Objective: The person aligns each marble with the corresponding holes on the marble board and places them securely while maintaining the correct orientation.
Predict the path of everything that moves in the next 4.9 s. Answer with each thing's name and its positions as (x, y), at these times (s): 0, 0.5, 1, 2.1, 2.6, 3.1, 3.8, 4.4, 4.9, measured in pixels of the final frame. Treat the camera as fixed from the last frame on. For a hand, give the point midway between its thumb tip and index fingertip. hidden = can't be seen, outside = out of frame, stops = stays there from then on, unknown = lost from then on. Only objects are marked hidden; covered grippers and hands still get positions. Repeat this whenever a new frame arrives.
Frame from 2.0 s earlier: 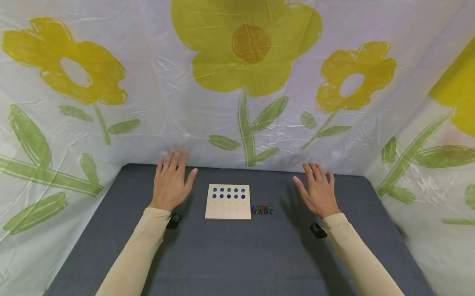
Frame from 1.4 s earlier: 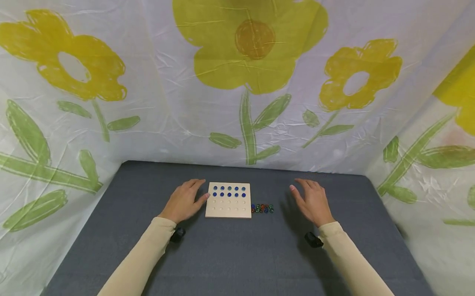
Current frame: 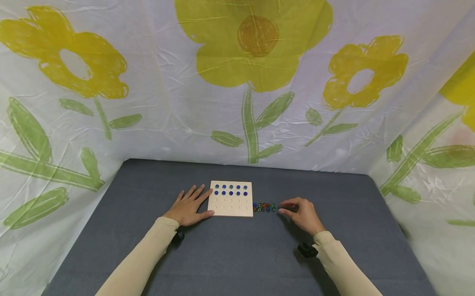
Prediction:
green glass marble: (273, 209) (273, 209) (273, 209) (263, 203) (249, 197) (234, 195) (221, 197) (216, 198) (215, 198)
right hand: (275, 208) (271, 210) (270, 210) (261, 204) (245, 198) (229, 196) (217, 197) (212, 198) (211, 198)

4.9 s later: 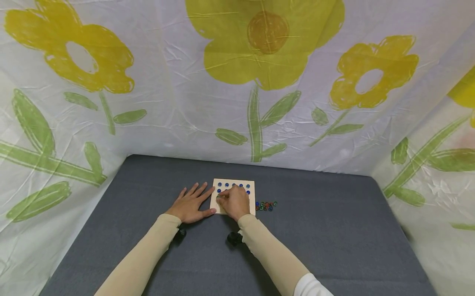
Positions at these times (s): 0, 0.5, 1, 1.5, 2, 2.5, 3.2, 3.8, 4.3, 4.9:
right hand: (214, 196) (214, 196) (218, 194) (225, 193) (234, 196) (246, 197) (262, 198) (270, 200) (269, 208) (267, 209)

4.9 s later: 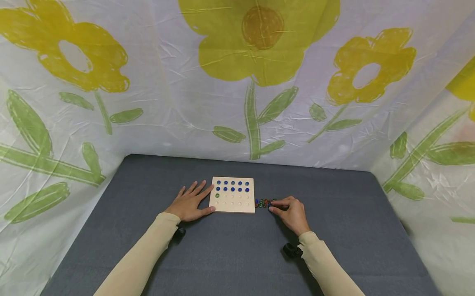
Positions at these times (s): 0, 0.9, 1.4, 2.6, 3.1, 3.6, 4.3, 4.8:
blue glass marble: (270, 206) (270, 206) (269, 205) (252, 197) (243, 196) (236, 196) (227, 195) (225, 195)
right hand: (266, 206) (265, 206) (265, 206) (248, 198) (240, 196) (232, 196) (224, 195) (222, 195)

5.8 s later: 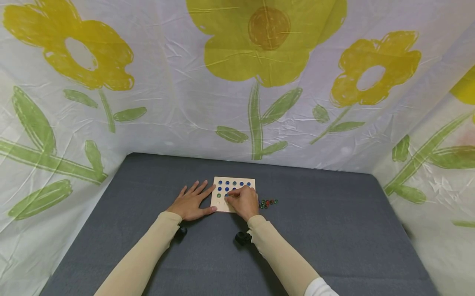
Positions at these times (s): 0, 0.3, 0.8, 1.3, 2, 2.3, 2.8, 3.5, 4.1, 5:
right hand: (223, 194) (223, 194) (225, 195) (230, 195) (244, 196) (252, 197) (263, 198) (272, 199) stops

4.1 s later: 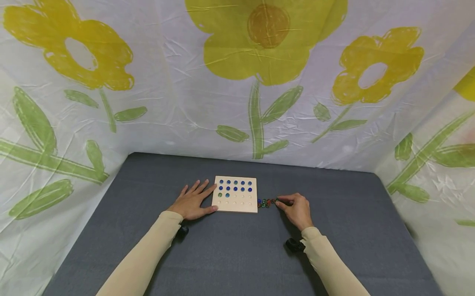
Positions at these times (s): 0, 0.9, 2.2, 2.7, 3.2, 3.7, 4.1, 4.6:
green glass marble: (277, 201) (275, 199) (257, 195) (249, 195) (240, 195) (238, 195) stops
right hand: (273, 200) (272, 198) (253, 195) (244, 195) (236, 195) (234, 195) stops

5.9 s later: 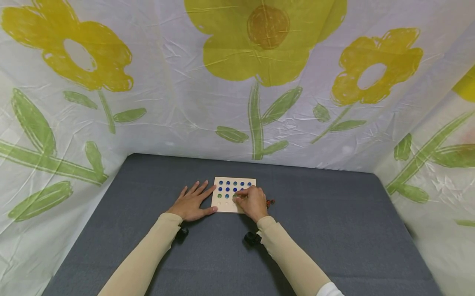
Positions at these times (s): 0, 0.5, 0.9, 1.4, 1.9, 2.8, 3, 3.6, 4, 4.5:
right hand: (230, 196) (233, 194) (238, 193) (249, 194) (259, 195) (268, 199) (268, 200) (268, 201) (268, 201) (264, 197)

